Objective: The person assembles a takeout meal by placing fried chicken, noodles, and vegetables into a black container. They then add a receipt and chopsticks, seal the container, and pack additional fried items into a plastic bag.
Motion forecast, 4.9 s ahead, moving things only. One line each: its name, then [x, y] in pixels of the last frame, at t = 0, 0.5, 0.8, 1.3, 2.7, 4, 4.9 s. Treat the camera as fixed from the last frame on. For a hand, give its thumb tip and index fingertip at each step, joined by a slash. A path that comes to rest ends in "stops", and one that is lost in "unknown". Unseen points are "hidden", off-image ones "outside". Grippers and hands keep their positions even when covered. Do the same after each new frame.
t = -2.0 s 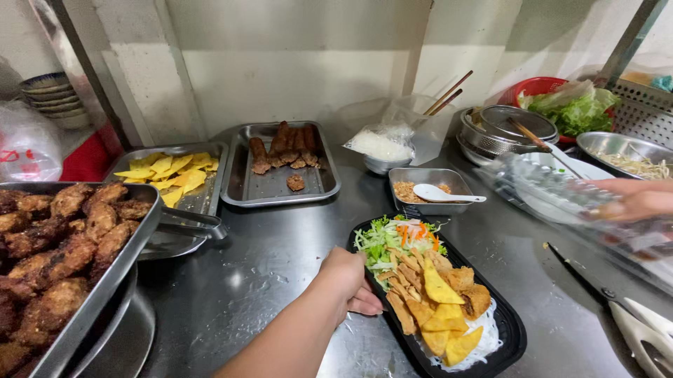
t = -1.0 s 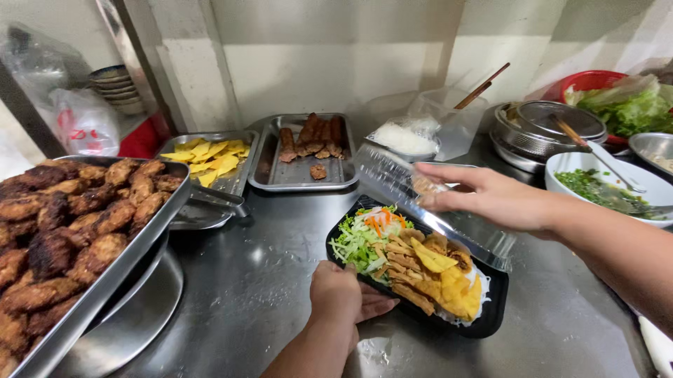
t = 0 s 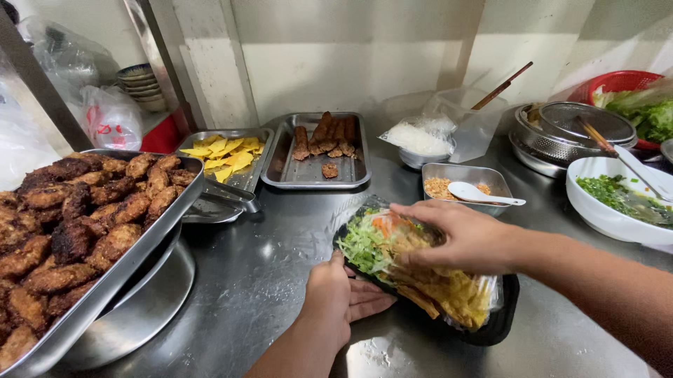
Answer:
black takeout container with food: [426, 273] [419, 273] [418, 272] [432, 273] [450, 270] [451, 269] [436, 265]
clear plastic lid: [421, 260] [416, 268] [416, 267] [429, 268] [450, 266] [455, 226] [443, 259]
left hand: [335, 252]/[362, 273] [324, 245]/[343, 263] [332, 233]/[337, 248] [348, 235]/[345, 246] [379, 261]/[390, 289] [391, 221]/[377, 213] [361, 221]/[357, 239]
right hand: [406, 261]/[386, 202] [409, 295]/[402, 218] [409, 294]/[402, 219] [423, 296]/[417, 219] [491, 207]/[491, 197] [463, 244]/[469, 202] [448, 299]/[445, 224]

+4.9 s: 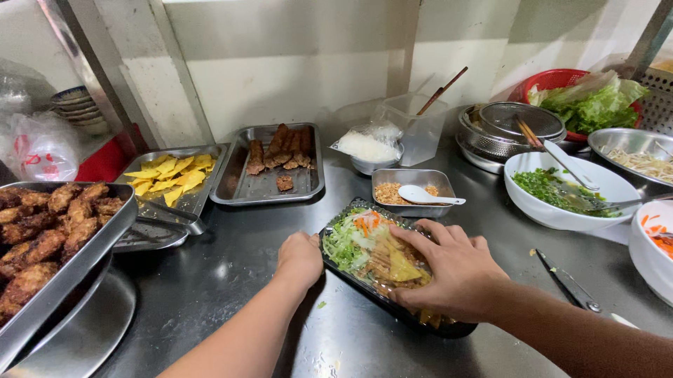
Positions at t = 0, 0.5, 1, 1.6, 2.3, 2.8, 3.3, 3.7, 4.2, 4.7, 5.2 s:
black takeout container with food: [394, 268] [398, 271] [395, 269] [386, 270] [372, 249] [418, 233] [450, 221] [487, 196] [495, 186] [399, 165] [337, 144]
clear plastic lid: [394, 262] [398, 267] [395, 265] [386, 266] [369, 243] [416, 227] [448, 216] [485, 191] [494, 180] [401, 156] [334, 135]
left hand: [317, 231]/[315, 250] [314, 246]/[319, 251] [327, 244]/[323, 261] [367, 250]/[352, 257] [347, 218]/[363, 222] [396, 197]/[416, 205] [427, 179]/[445, 181] [464, 178]/[471, 179] [468, 161]/[479, 169] [372, 128]/[400, 133] [283, 110]/[322, 116]
right hand: [396, 303]/[393, 227] [396, 304]/[398, 228] [392, 297]/[400, 228] [458, 272]/[461, 281] [522, 114]/[514, 105] unknown

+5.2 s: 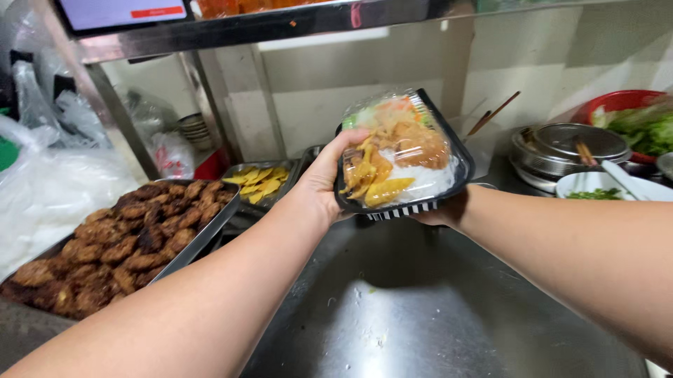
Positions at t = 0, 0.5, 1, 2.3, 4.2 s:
black takeout container with food: [402, 160] [390, 180] [398, 185] [372, 285] [370, 257]
clear plastic lid: [400, 152] [387, 174] [396, 179] [370, 281] [369, 253]
yellow rubber band: hidden hidden hidden [367, 196] [377, 235]
left hand: [364, 132]/[391, 137] [357, 155]/[381, 158] [360, 162]/[386, 165] [352, 250]/[368, 262] [375, 242]/[340, 219]
right hand: [400, 160]/[380, 168] [395, 182]/[379, 192] [380, 167]/[361, 176] [393, 140]/[373, 190] unknown

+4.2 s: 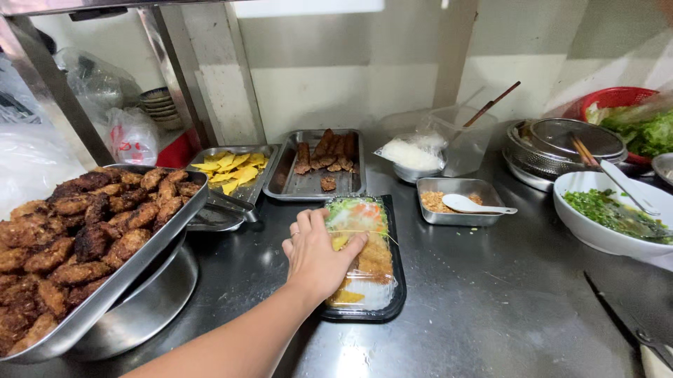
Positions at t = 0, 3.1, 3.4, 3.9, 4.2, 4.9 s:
yellow rubber band: [366, 232] [366, 232] [366, 232] [366, 232] [364, 247] [357, 242]
chopsticks in red-patterned wrapper: hidden outside [549, 6] [493, 262] [437, 327] [392, 262]
left hand: [365, 240]/[326, 213] [360, 155]/[339, 150] [374, 79]/[358, 91] [361, 217]/[341, 197] [359, 262]/[342, 226] [359, 259]/[322, 221]

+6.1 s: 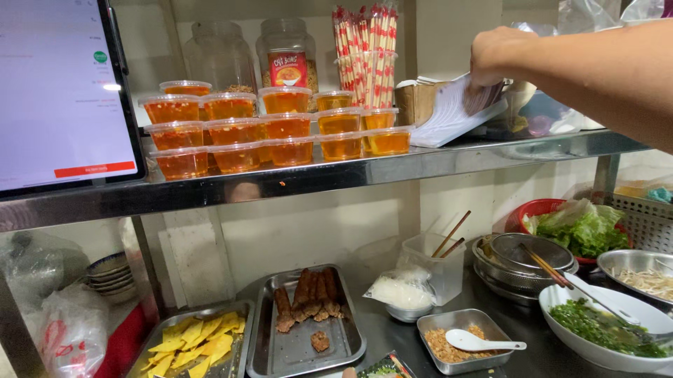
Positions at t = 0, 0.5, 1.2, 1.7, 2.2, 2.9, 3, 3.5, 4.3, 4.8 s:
white paper note: [463, 107] [433, 46] outside outside outside outside outside outside outside outside
left hand: outside outside outside outside [343, 377]/outside outside outside outside outside outside
right hand: [468, 99]/[485, 72] [464, 30]/[476, 47] outside outside outside [513, 358]/[489, 334] outside/[509, 355] outside/[513, 363] outside outside

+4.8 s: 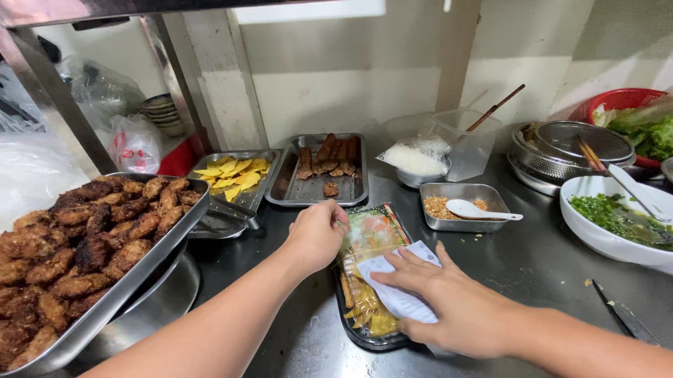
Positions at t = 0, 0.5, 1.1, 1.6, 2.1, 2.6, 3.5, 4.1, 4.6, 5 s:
yellow rubber band: [368, 250] hidden hidden [372, 232] hidden hidden hidden hidden hidden hidden
white paper note: [412, 289] [403, 309] [379, 265] [365, 256] [373, 267] [388, 207] hidden hidden hidden hidden
left hand: [346, 230]/[341, 225] [388, 231]/[365, 244] [381, 227]/[380, 231] [342, 238]/[354, 223] [386, 212]/[386, 201] [663, 186]/[651, 190] outside outside unknown
right hand: [406, 332]/[372, 274] [395, 321]/[363, 290] [361, 261]/[351, 232] [354, 255]/[352, 233] [406, 161]/[418, 166] outside outside outside unknown

